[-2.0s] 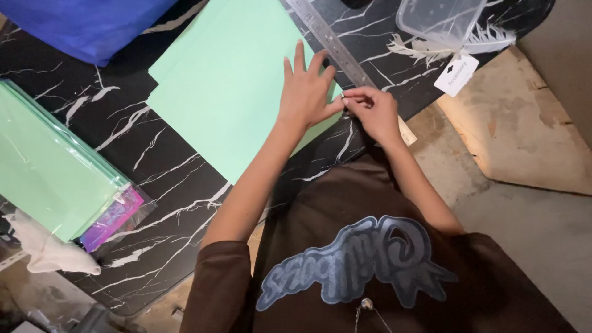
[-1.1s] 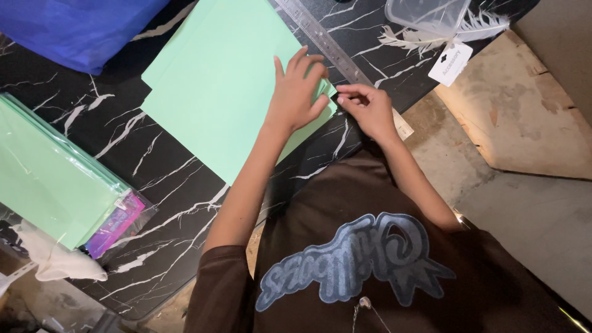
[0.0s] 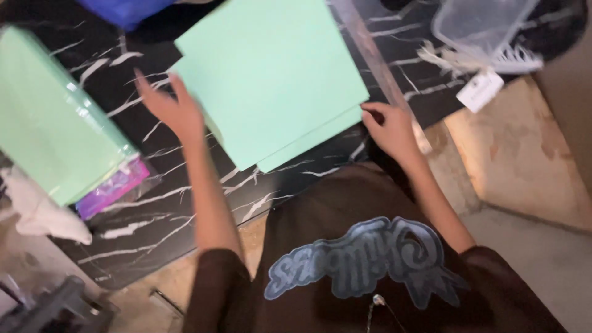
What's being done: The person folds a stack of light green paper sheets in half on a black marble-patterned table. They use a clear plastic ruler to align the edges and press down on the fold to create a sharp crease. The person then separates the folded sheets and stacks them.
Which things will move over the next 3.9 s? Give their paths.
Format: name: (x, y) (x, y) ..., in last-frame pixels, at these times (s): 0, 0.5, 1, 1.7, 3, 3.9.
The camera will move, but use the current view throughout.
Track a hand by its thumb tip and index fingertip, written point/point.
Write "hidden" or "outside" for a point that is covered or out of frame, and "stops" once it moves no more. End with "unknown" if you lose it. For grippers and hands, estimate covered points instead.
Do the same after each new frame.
stack of light green paper: (268, 79) (272, 75) (271, 73) (279, 77) (276, 86) (279, 85)
left hand: (175, 75)/(137, 71) (254, 165)/(261, 163) (267, 157)/(266, 154) (251, 160)/(253, 162) (245, 148)/(231, 147) (209, 104)/(202, 106)
right hand: (363, 114)/(365, 105) (351, 107)/(359, 106) (352, 105)/(358, 106) (381, 102)/(387, 70) (365, 99)/(366, 59) (335, 31)/outside

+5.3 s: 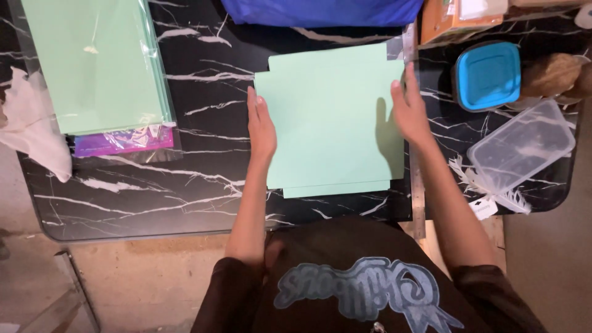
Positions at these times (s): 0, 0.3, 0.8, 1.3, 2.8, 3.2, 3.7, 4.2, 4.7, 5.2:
stack of light green paper: (330, 122) (333, 123) (332, 122) (331, 123) (316, 117) (315, 118) (327, 102) (338, 104) (330, 106) (313, 109)
left hand: (259, 98)/(249, 88) (254, 98)/(249, 87) (273, 85)/(262, 68) (272, 88)/(263, 74) (396, 59)/(376, 66) (395, 54)/(376, 69) (292, 85)/(259, 69) (282, 144)/(259, 134) (340, 156)/(313, 109) (386, 78)/(373, 43)
right hand: (395, 83)/(410, 64) (395, 85)/(416, 58) (388, 77)/(391, 55) (391, 76)/(391, 63) (406, 171)/(380, 171) (408, 170)/(383, 172) (396, 173)/(401, 162) (394, 169)/(403, 162) (397, 171)/(422, 157) (382, 175)/(389, 171)

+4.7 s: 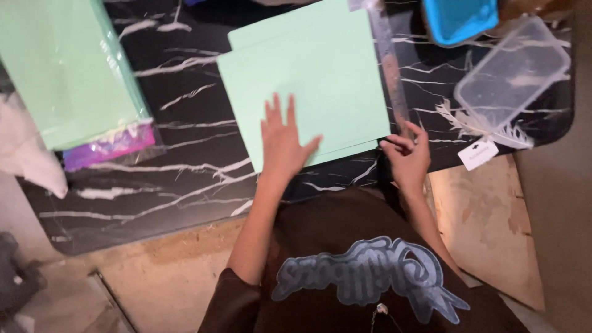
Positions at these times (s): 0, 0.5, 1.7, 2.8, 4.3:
stack of light green paper: (305, 88) (290, 95) (287, 94) (302, 92) (298, 86)
left hand: (322, 137)/(287, 94) (359, 50)/(340, 17) (356, 22)/outside (231, 169)/(265, 163) (230, 166)/(265, 157)
right hand: (384, 143)/(409, 124) (371, 150)/(379, 145) (380, 138)/(367, 139) (230, 69)/(244, 59) (225, 58)/(240, 61)

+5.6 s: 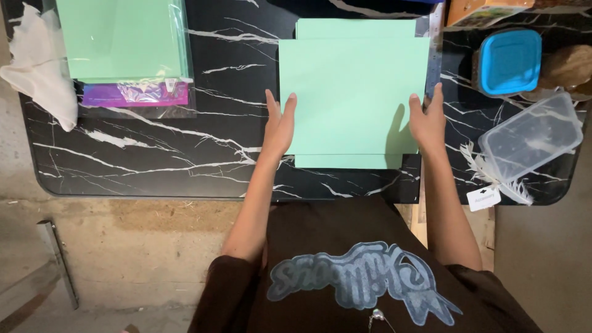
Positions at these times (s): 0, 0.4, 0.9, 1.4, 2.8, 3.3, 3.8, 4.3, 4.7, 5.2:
stack of light green paper: (352, 94) (346, 96) (335, 71) stops
light green paper sheet: hidden hidden hidden hidden (126, 41) (119, 198) (251, 100) stops
light green paper sheet: hidden hidden hidden hidden hidden hidden hidden hidden (97, 7) (45, 9)
left hand: (293, 95)/(266, 91) (279, 92)/(265, 91) (244, 110)/(238, 99) (107, 107)/(91, 97) (145, 132)/(141, 134) (74, 183)/(85, 180) (111, 88)/(87, 50) (131, 83)/(102, 57) (112, 74)/(100, 62) (52, 92)/(51, 92)
right hand: (414, 97)/(441, 85) (416, 108)/(427, 96) (410, 127)/(435, 108) (242, 139)/(247, 116) (262, 145)/(265, 132) (190, 166)/(195, 120) (278, 89)/(287, 79) (287, 98)/(303, 71) (289, 115)/(310, 97) (290, 109)/(309, 93)

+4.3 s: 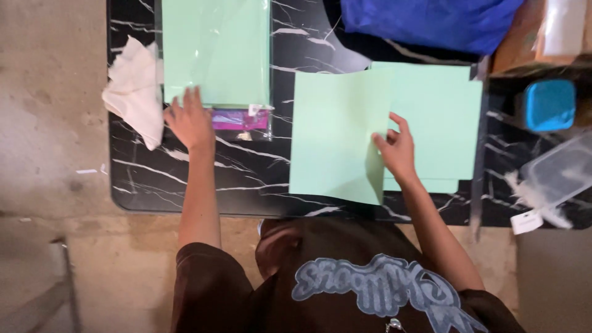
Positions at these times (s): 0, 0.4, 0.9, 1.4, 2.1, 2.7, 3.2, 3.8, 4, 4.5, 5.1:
light green paper sheet: (339, 136) (334, 140) (338, 138) (314, 100) hidden hidden hidden hidden hidden hidden hidden
light green paper sheet: hidden (212, 46) (204, 47) (315, 147) (328, 144) (333, 144) (335, 144) (328, 148) (327, 150) (330, 123) (304, 97)
light green paper sheet: hidden hidden hidden hidden hidden hidden hidden (207, 40) (207, 42) (282, 184) (323, 158)
left hand: (211, 112)/(194, 87) (206, 103)/(199, 93) (186, 117)/(182, 117) (250, 139)/(255, 144) (241, 77)/(233, 64) (202, 122)/(184, 101) (205, 109)/(185, 78) (190, 107)/(183, 84) (194, 107)/(196, 103) (291, 237)/(294, 226) (276, 135)/(291, 121)
right hand: (374, 138)/(388, 116) (376, 153)/(393, 138) (378, 147)/(393, 135) (369, 136)/(373, 125) (358, 146)/(368, 131) (366, 149)/(375, 135) (366, 149)/(372, 137) (361, 151)/(367, 140) (360, 153)/(366, 141) (361, 153)/(367, 141) (360, 159)/(361, 144)

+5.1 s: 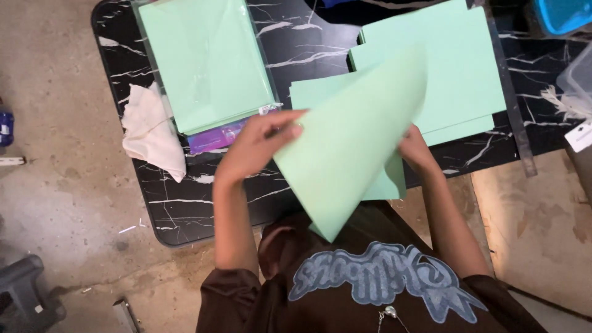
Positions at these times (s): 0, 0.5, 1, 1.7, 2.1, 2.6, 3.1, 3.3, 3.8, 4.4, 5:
light green paper sheet: hidden hidden hidden (214, 68) (214, 81) (327, 147) (341, 115) (351, 131) (355, 129) (353, 130) (312, 96)
light green paper sheet: hidden hidden hidden hidden hidden hidden hidden hidden (214, 74) (211, 100) (355, 121)
left hand: (301, 134)/(311, 116) (308, 103)/(311, 98) (265, 99)/(248, 81) (217, 125)/(213, 112) (219, 140)/(218, 135) (313, 179)/(312, 165) (343, 176)/(354, 172) (351, 198)/(352, 183) (208, 127)/(224, 137) (190, 160)/(188, 153) (367, 160)/(365, 144)
right hand: (387, 136)/(384, 120) (371, 134)/(388, 116) (379, 133)/(381, 125) (386, 130)/(385, 122) (387, 130)/(388, 121) (387, 132)/(387, 124) (407, 114)/(403, 115) (386, 130)/(388, 115) (386, 133)/(389, 120) (386, 134)/(390, 124) (391, 138)/(389, 122)

